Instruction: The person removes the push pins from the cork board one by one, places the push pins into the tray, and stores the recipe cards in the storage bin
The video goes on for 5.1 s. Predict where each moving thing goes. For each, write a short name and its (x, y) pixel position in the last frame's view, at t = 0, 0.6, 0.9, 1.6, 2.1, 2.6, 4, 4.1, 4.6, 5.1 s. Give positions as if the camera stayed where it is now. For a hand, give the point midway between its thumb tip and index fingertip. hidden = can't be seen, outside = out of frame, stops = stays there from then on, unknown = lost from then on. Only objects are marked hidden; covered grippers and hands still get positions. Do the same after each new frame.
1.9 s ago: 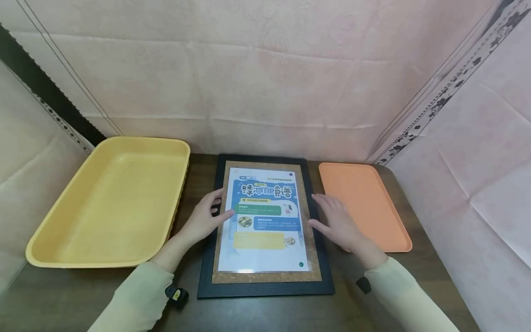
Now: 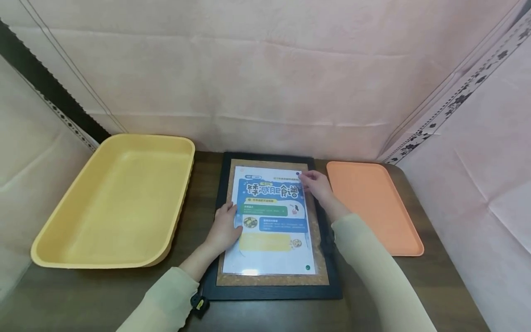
blue push pin: (297, 173) (297, 173) (298, 173) (298, 175) (298, 175) (296, 174) (298, 175) (300, 175) (317, 170) (343, 173)
right hand: (299, 174) (300, 174) (296, 175) (296, 177) (297, 176) (296, 177) (296, 173) (299, 172) (316, 165) (343, 169)

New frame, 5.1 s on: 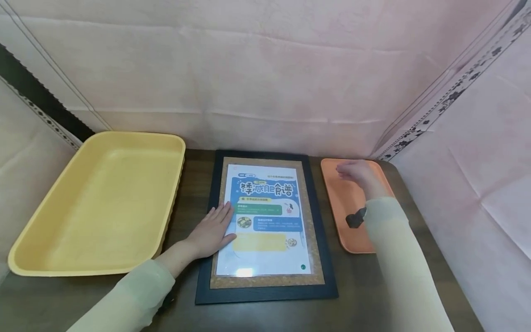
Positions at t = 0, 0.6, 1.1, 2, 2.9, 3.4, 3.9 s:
blue push pin: (338, 171) (346, 187) stops
right hand: (338, 167) (345, 185) (343, 188) (336, 200) (300, 265) stops

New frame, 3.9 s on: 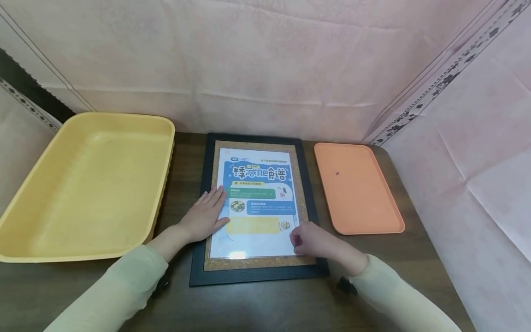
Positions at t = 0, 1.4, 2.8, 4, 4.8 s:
green push pin: (295, 247) (294, 248) (295, 247) (300, 238) (315, 214)
right hand: (291, 252) (289, 252) (291, 251) (297, 238) (312, 212)

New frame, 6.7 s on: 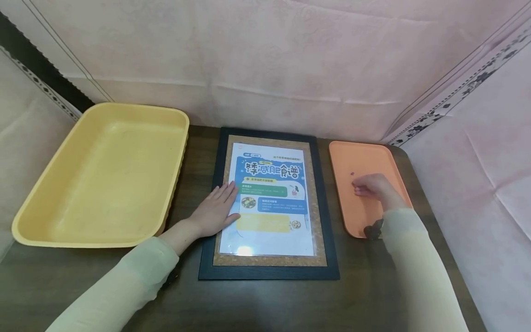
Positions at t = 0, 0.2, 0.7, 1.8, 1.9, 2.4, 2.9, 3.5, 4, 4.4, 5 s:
white push pin: (240, 147) (240, 147) (240, 147) (240, 147) (240, 147) (240, 147) (240, 147) (239, 149) (238, 150) (244, 154) (265, 155)
right hand: (351, 182) (352, 180) (347, 162) (269, 145) (264, 145) (247, 147) (240, 148) (238, 149) (236, 150) (241, 151) (262, 150)

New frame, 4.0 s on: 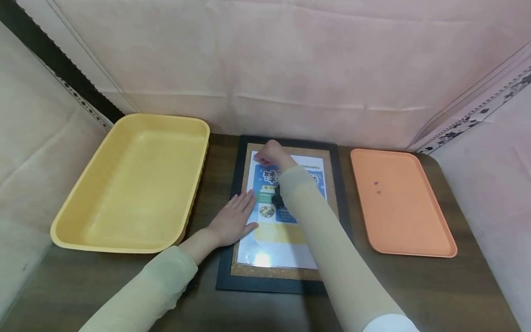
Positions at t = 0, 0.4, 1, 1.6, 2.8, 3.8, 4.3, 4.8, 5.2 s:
white push pin: (256, 158) (262, 162) (283, 163) (327, 173) (349, 180) (348, 179) (349, 179) stops
right hand: (255, 158) (259, 158) (280, 158) (323, 170) (345, 176) (344, 174) (345, 173) stops

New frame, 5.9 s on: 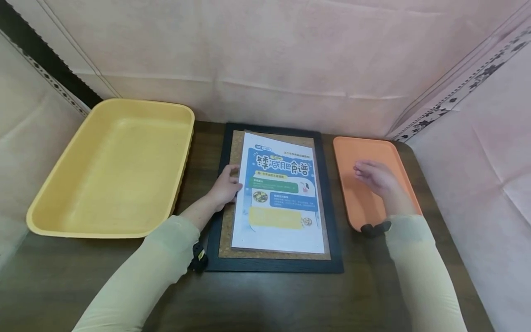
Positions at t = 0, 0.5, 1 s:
laminated recipe card: (279, 191) (273, 189) (261, 169)
white push pin: (356, 169) (367, 173) (363, 172)
left hand: (240, 173) (235, 169) (214, 148)
right hand: (355, 164) (366, 168) (361, 168)

